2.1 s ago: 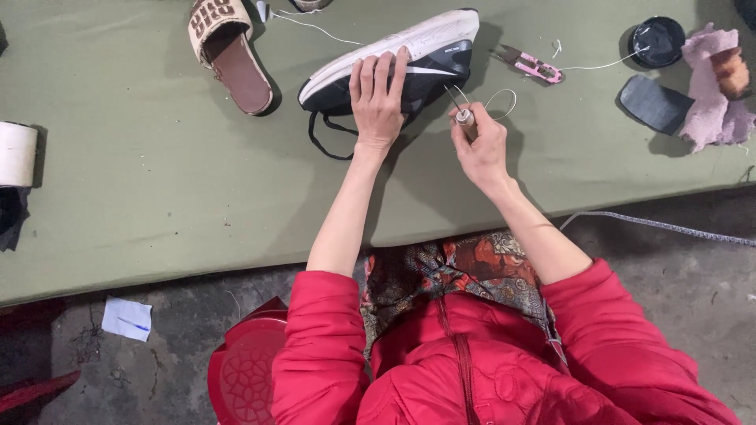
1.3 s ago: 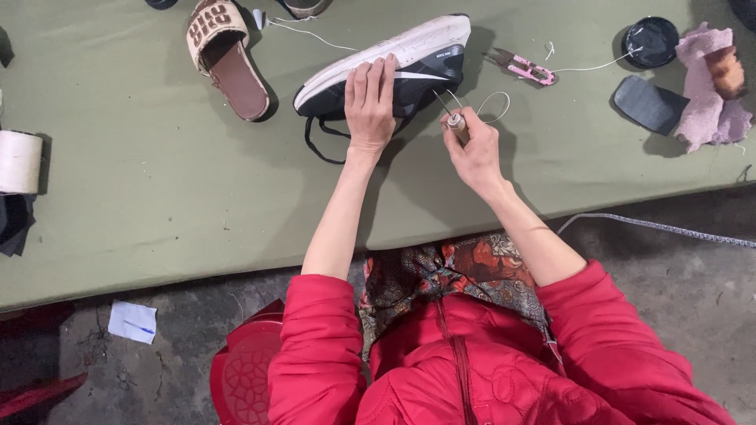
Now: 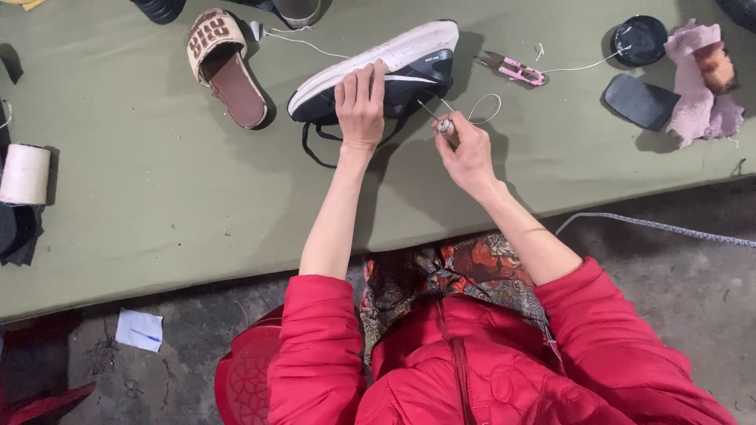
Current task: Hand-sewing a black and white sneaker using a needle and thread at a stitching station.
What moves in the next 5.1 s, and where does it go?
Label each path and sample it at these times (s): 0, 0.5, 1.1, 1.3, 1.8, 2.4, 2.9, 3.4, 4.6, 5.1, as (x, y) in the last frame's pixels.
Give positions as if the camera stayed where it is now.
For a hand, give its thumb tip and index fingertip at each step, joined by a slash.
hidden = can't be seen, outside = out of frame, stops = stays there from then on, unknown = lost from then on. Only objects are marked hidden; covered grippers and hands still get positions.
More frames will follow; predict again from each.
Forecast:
black and white sneaker: (380, 78) (368, 69) (378, 76) (385, 77) (381, 91) (392, 83) (390, 77) (397, 75) (395, 86) (396, 87)
wooden-handled sewing awl: (445, 126) (440, 129) (430, 102) (425, 111) (428, 119) (423, 108) (421, 92) (422, 95) (433, 96) (430, 97)
white sewing thread: (488, 98) (444, 91) (427, 75) (425, 85) (420, 92) (417, 87) (410, 69) (414, 70) (426, 81) (426, 82)
left hand: (372, 72)/(378, 63) (334, 68)/(335, 58) (343, 80)/(352, 68) (346, 76)/(363, 65) (364, 84)/(356, 83) (371, 80)/(367, 75) (348, 77)/(360, 58) (360, 69)/(372, 56) (393, 60)/(385, 63) (396, 60)/(385, 70)
right hand: (442, 135)/(439, 130) (431, 136)/(434, 131) (434, 116)/(432, 88) (433, 125)/(433, 98) (435, 131)/(434, 101) (451, 126)/(431, 92) (429, 102)/(430, 83) (429, 105)/(427, 82) (440, 112)/(437, 93) (437, 111)/(435, 90)

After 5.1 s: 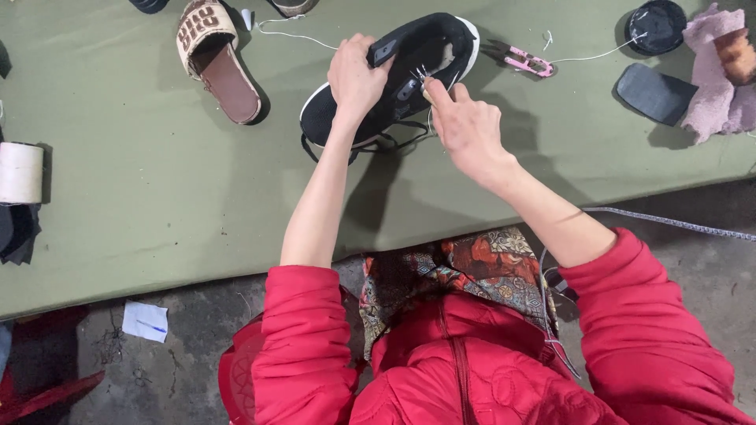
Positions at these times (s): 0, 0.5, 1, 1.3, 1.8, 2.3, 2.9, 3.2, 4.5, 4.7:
wooden-handled sewing awl: (428, 91) (426, 91) (425, 90) (425, 95) (426, 87) (428, 88) (435, 84) (435, 86) (424, 84) (415, 73)
white sewing thread: (423, 76) (425, 75) (426, 74) (422, 75) (425, 66) (417, 65) (417, 117) (430, 113) (463, 59) (457, 29)
left hand: (392, 51)/(380, 62) (392, 49)/(382, 62) (386, 57)/(380, 65) (379, 75)/(381, 60) (375, 68)/(378, 55) (375, 63)/(377, 55) (378, 57)/(379, 49) (387, 50)/(385, 47) (386, 50)/(383, 52) (386, 51)/(374, 59)
right hand: (435, 106)/(433, 84) (436, 103)/(433, 86) (436, 103)/(434, 90) (430, 106)/(432, 87) (434, 104)/(433, 82) (434, 105)/(433, 79) (441, 97)/(437, 76) (442, 99)/(438, 82) (432, 98)/(432, 86) (429, 89)/(424, 79)

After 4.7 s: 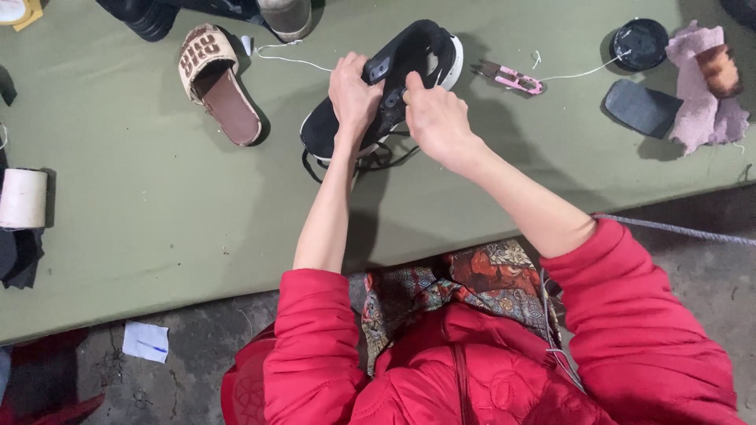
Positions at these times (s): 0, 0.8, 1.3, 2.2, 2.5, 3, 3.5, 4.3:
black and white sneaker: (385, 92) (379, 90) (379, 92) (399, 104) (399, 112) (392, 110) (384, 105) (378, 62)
wooden-handled sewing awl: (408, 96) (407, 77) (405, 83) hidden hidden hidden hidden (404, 70)
white sewing thread: (439, 77) (337, 64) (348, 61) (245, 91) stops
left hand: (379, 75)/(369, 83) (369, 79)/(368, 79) (379, 76)/(370, 80) (391, 126)/(397, 104) (399, 137)/(401, 117) (382, 130)/(388, 111) (366, 121)/(371, 95) (375, 52)/(382, 30)
right hand: (421, 111)/(417, 102) (408, 75)/(413, 79) (407, 84)/(411, 87) (428, 137)/(425, 122) (428, 137)/(416, 122) (425, 137)/(413, 114) (425, 136)/(431, 117) (407, 80)/(414, 70)

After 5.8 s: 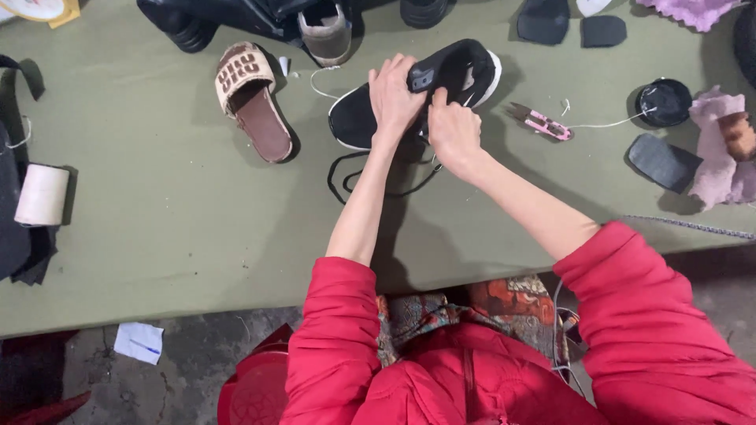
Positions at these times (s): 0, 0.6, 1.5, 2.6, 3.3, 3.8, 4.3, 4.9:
black and white sneaker: (413, 94) (423, 138) (425, 136) (432, 147) (425, 129) (432, 129) stops
white sewing thread: (315, 85) (315, 85) (329, 104) (392, 134) (406, 98) (416, 105) (423, 103) (427, 105)
left hand: (416, 83)/(417, 77) (406, 162)/(429, 133) (418, 93)/(426, 108) (403, 110)/(375, 126) (398, 91)/(391, 101) (408, 92)/(398, 91) (419, 102)/(428, 98) (413, 100)/(420, 101)
right hand: (435, 109)/(440, 105) (447, 161)/(436, 139) (448, 157)/(444, 152) (450, 167)/(460, 168) (451, 152)/(452, 143) (448, 155)/(455, 135) (442, 154)/(451, 140) (443, 152)/(456, 130)

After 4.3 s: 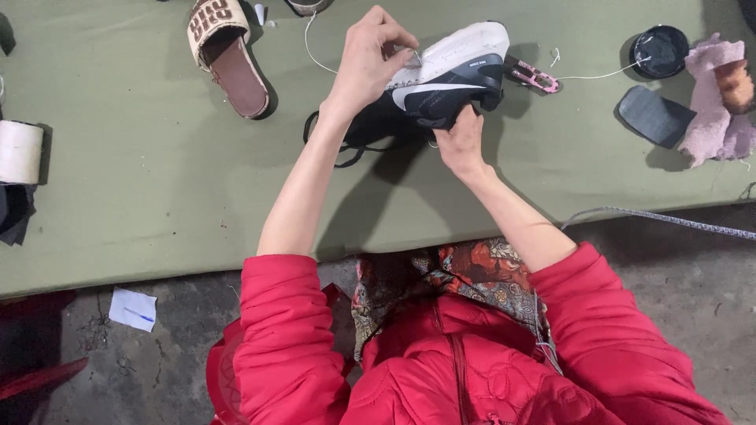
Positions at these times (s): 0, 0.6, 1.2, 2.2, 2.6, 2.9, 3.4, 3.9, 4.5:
white sewing thread: (411, 52) (414, 53) (412, 53) (408, 34) (410, 34) (417, 35) (410, 48) (409, 50) (402, 47)
left hand: (407, 51)/(417, 47) (400, 48)/(408, 49) (399, 50)/(406, 52) (412, 32)/(413, 38) (403, 31)/(402, 38) (410, 34)/(411, 39) (393, 52)/(399, 56) (398, 49)/(400, 51) (394, 38)/(391, 38)
right hand: (433, 114)/(443, 99) (434, 112)/(448, 88) (434, 118)/(455, 89) (434, 114)/(453, 93) (439, 116)/(454, 99) (435, 110)/(454, 93) stops

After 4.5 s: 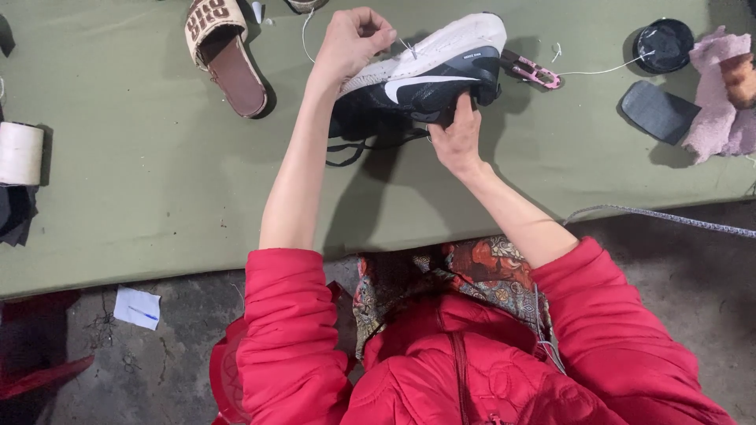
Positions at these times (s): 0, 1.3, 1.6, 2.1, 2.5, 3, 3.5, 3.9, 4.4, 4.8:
white sewing thread: (400, 41) (310, 50) stops
left hand: (392, 33)/(388, 32) (443, 102)/(419, 24) (442, 99)/(422, 29) (443, 99)/(417, 21) (442, 96)/(412, 42) (441, 95)/(415, 52) (442, 95)/(417, 48) (441, 95)/(417, 47) (419, 75)/(419, 44) (416, 43)/(417, 15)
right hand: (438, 117)/(452, 82) (438, 106)/(456, 90) (440, 107)/(457, 97) (440, 107)/(457, 101) (440, 105)/(457, 100) (440, 107)/(459, 101) (439, 105)/(457, 98) (440, 106)/(457, 98) stops

